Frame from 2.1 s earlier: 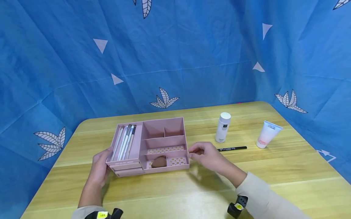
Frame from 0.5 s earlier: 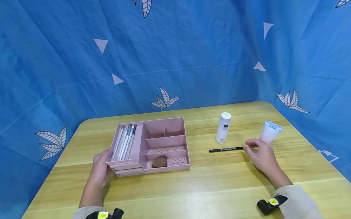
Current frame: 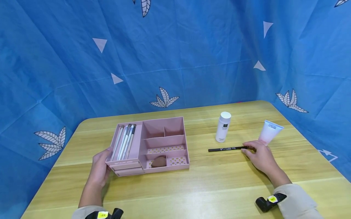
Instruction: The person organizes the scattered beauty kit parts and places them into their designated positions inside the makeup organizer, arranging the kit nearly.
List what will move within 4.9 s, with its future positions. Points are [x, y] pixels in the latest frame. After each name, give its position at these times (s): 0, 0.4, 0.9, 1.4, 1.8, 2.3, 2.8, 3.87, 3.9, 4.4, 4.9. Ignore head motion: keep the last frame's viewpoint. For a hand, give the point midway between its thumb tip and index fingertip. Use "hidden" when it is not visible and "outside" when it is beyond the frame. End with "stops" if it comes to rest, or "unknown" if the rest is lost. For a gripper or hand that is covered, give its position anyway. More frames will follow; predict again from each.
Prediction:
black eyeliner pencil: [228, 149] [228, 150] [226, 151] [226, 152] [227, 150] [220, 149] [206, 147] [173, 147] [171, 147] [166, 149] [166, 150]
right hand: [243, 146] [241, 148] [240, 153] [239, 153] [240, 152] [235, 151] [222, 149] [188, 146] [187, 146] [180, 145] [179, 147]

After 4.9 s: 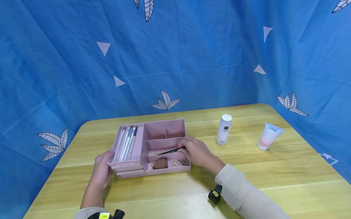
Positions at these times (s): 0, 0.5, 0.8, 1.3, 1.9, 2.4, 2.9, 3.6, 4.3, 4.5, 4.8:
right hand: [180, 148] [180, 149] [180, 150] [180, 150] [189, 148] [203, 145] [220, 145] [254, 144] [278, 139] [278, 136] [279, 134]

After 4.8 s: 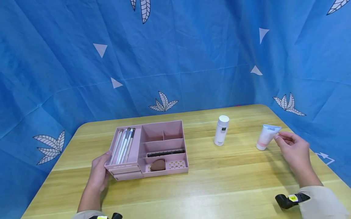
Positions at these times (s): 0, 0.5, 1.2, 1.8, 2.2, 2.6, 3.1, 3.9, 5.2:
white and pink cosmetic tube: [267, 137] [267, 137] [267, 137] [265, 139] [262, 134] [256, 128] [239, 127] [196, 127] [167, 122]
right hand: [275, 134] [275, 132] [273, 133] [271, 134] [268, 130] [263, 125] [245, 121] [201, 122] [172, 117]

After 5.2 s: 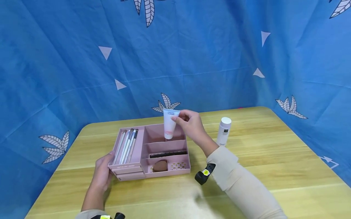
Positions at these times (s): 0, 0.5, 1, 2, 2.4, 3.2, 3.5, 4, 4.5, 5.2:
white and pink cosmetic tube: [170, 123] [163, 125] [159, 130] [154, 135] stops
right hand: [174, 118] [167, 119] [162, 124] [158, 134] [159, 132] [175, 121] [188, 113] [209, 106] [223, 110] [226, 116]

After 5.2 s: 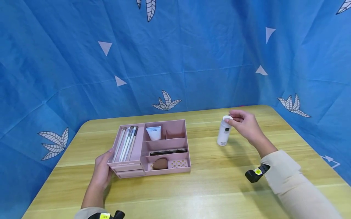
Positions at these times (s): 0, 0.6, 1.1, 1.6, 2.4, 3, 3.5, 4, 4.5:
white cylindrical bottle: [225, 131] [225, 130] [225, 131] [224, 131] [221, 129] [209, 127] [194, 124] [178, 119] [175, 119]
right hand: [228, 115] [227, 122] [226, 123] [225, 124] [222, 122] [209, 120] [194, 118] [179, 113] [175, 112]

